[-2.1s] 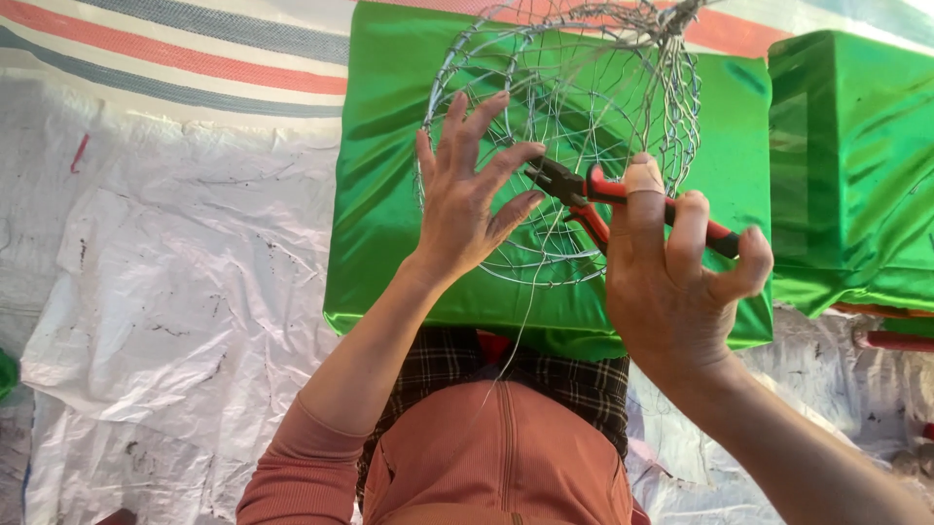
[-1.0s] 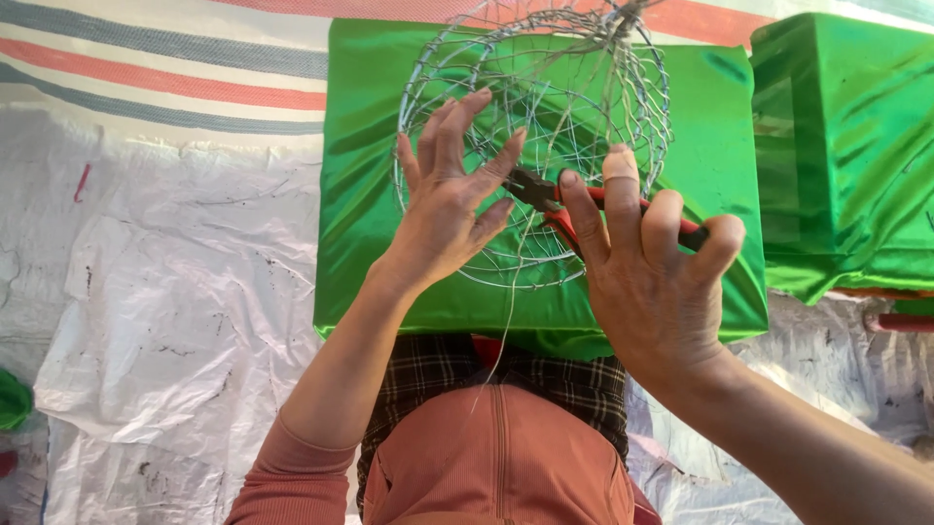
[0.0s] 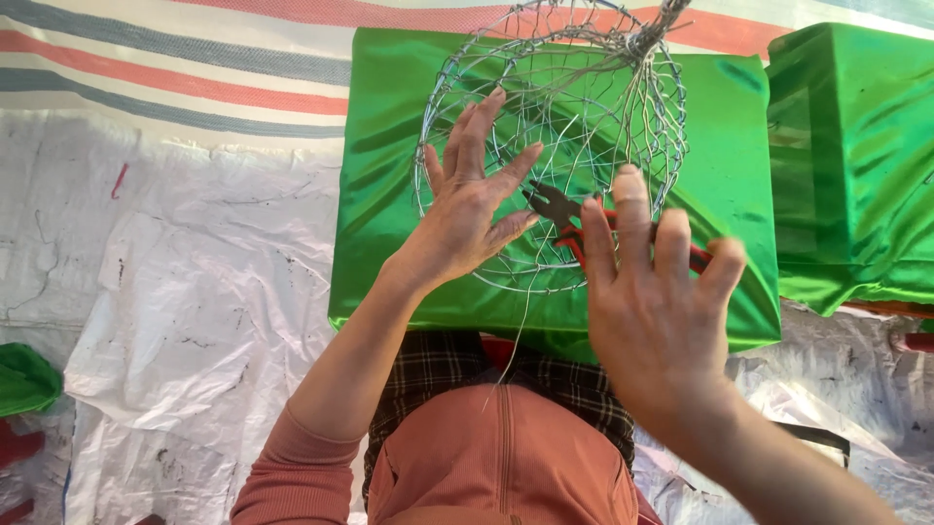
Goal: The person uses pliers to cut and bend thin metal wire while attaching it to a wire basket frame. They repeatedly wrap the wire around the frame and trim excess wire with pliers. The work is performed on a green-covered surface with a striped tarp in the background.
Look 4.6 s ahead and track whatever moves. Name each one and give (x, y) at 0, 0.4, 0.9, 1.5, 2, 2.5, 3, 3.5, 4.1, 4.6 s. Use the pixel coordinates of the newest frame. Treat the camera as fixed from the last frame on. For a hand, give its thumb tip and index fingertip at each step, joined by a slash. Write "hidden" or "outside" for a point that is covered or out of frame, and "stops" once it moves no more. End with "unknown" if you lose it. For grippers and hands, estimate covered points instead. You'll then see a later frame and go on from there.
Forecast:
wire basket frame: (552, 146) (554, 145) (543, 141) (538, 144) (542, 151) (544, 150) (544, 142) (531, 147) stops
red and black pliers: (581, 226) (595, 233) (717, 250) (705, 257) (696, 263) stops
thin metal wire strand: (522, 321) (522, 321) (522, 321) (522, 321) (522, 321) (522, 321) (522, 321) (522, 321) (522, 321) (512, 341)
left hand: (534, 217)/(544, 148) (536, 224)/(541, 176) (525, 153)/(534, 141) (514, 156)/(514, 169) (537, 194)/(546, 166) (530, 172)/(535, 135) (467, 161)/(472, 129) (434, 264)/(401, 227) (460, 298)/(450, 273) (535, 292)/(540, 279)
right hand: (601, 228)/(592, 203) (626, 264)/(616, 214) (724, 290)/(733, 249) (678, 240)/(664, 233) (534, 209)/(558, 202) (533, 208)/(556, 194) (573, 216)/(580, 192) (598, 243)/(610, 209) (601, 282)/(599, 267) (575, 285)/(586, 263)

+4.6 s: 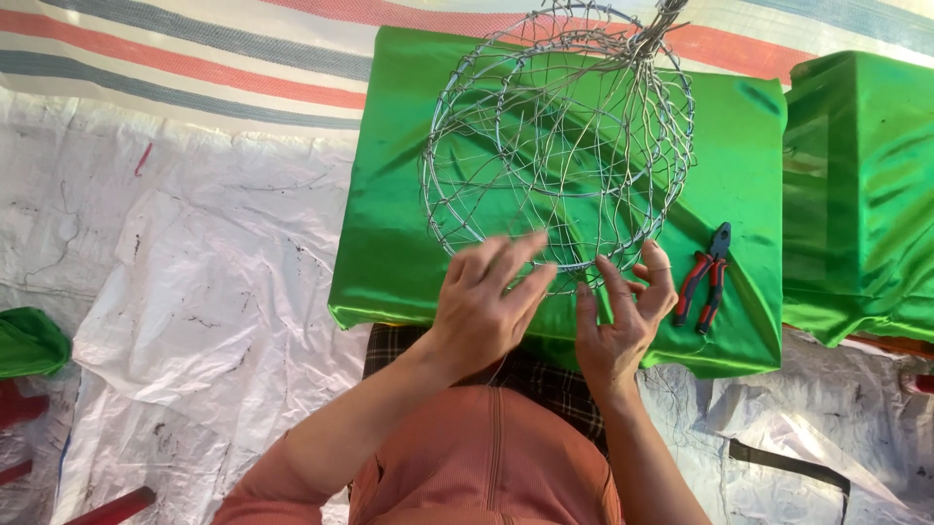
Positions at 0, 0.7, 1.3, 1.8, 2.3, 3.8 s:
wire basket frame: (559, 149) (567, 125) (572, 104) (575, 107) (570, 114) (580, 114)
thin metal wire strand: (510, 330) (500, 350) (564, 349) (565, 370) (565, 370) (502, 348)
left hand: (545, 283)/(551, 270) (565, 179)/(563, 179) (595, 147)/(595, 145) (502, 169)/(511, 151) (551, 226)/(550, 226) (574, 236)/(574, 201)
right hand: (585, 282)/(597, 260) (600, 288)/(616, 266) (563, 265)/(643, 240) (560, 260)/(625, 242) (571, 270)/(651, 243) (532, 264)/(523, 249)

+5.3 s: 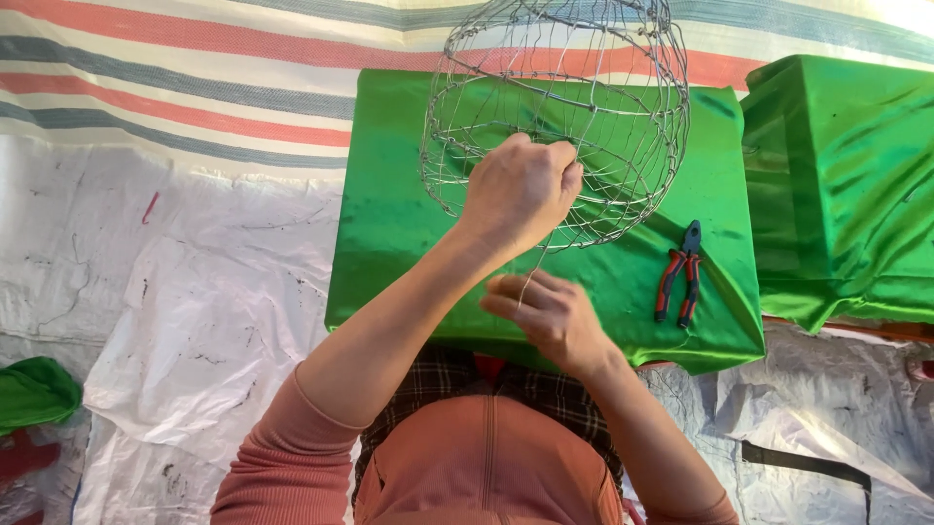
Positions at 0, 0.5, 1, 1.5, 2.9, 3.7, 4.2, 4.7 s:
wire basket frame: (556, 114) (550, 117) (549, 129) (545, 128) (559, 125) (563, 134) (552, 134) (553, 137)
thin metal wire strand: (537, 262) (529, 266) (530, 291) hidden hidden (760, 191) (767, 122) (725, 167)
left hand: (567, 165)/(557, 185) (551, 196)/(543, 206) (556, 221)/(549, 224) (546, 229)/(543, 226) (552, 244)/(569, 208) (575, 253)/(580, 218) (562, 250)/(568, 222) (560, 252)/(560, 257)
right hand: (498, 306)/(481, 305) (533, 271)/(518, 261) (534, 280)/(518, 290) (543, 243)/(526, 235) (587, 243)/(571, 245) (724, 193)/(656, 224) (738, 143)/(673, 186) (695, 187)/(637, 245)

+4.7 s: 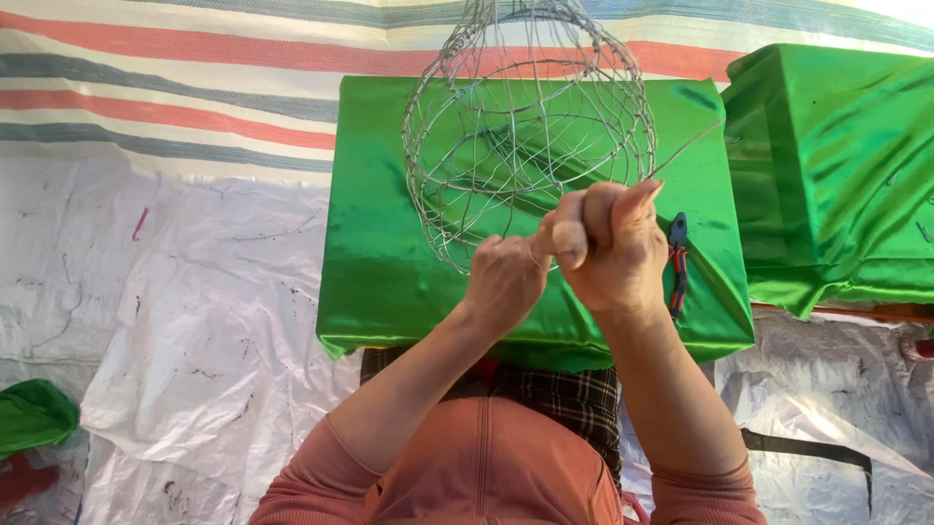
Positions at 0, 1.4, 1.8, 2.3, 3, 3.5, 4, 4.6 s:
wire basket frame: (530, 136) (534, 143) (521, 162) (514, 169) (515, 176) stops
thin metal wire strand: (664, 163) (568, 260) (565, 346) (564, 382) (581, 371) (566, 413) (527, 349) hidden
left hand: (542, 250)/(543, 254) (537, 259)/(554, 214) (515, 297)/(525, 269) (502, 312)/(514, 306) (508, 308)/(518, 313) (513, 310)/(525, 307) (526, 317)/(536, 323) (522, 312)/(530, 318)
right hand: (662, 180)/(611, 240) (585, 253)/(577, 250) (522, 291)/(515, 284) (516, 300)/(511, 295) (536, 309)/(534, 313) (518, 344)/(511, 340) (521, 373)/(509, 373) (508, 360)/(512, 361)

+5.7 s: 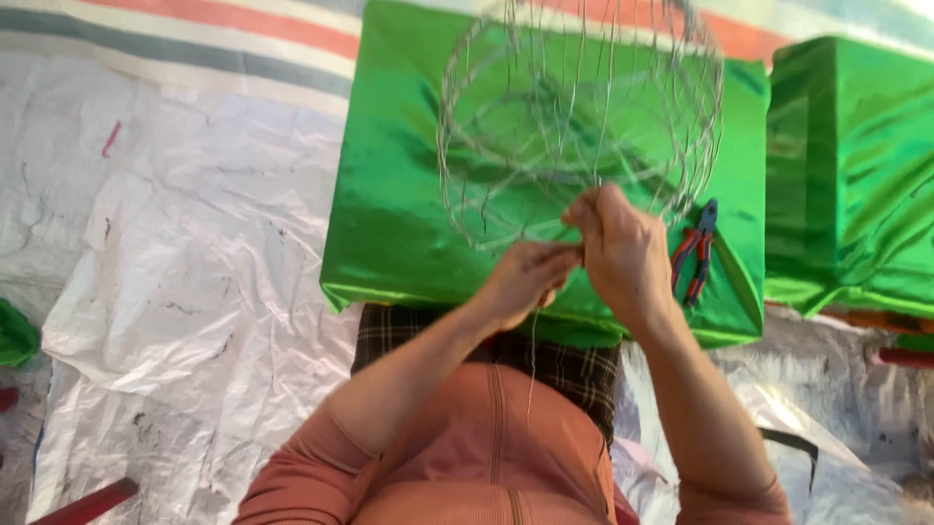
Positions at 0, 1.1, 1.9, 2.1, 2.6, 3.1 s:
wire basket frame: (579, 120) (580, 112) (583, 119) (590, 125) (557, 150) (560, 159)
red and black pliers: (698, 248) (698, 248) (724, 290) (691, 344) (519, 345) (516, 337)
left hand: (572, 257)/(589, 252) (564, 257)/(578, 225) (555, 248)/(555, 198) (555, 248)/(552, 197) (487, 289)/(492, 265) (484, 296)/(485, 261)
right hand: (573, 204)/(576, 213) (735, 197)/(725, 186) (733, 305)/(715, 285) (662, 394)/(663, 332) (518, 396)/(512, 369) (512, 385)/(500, 355)

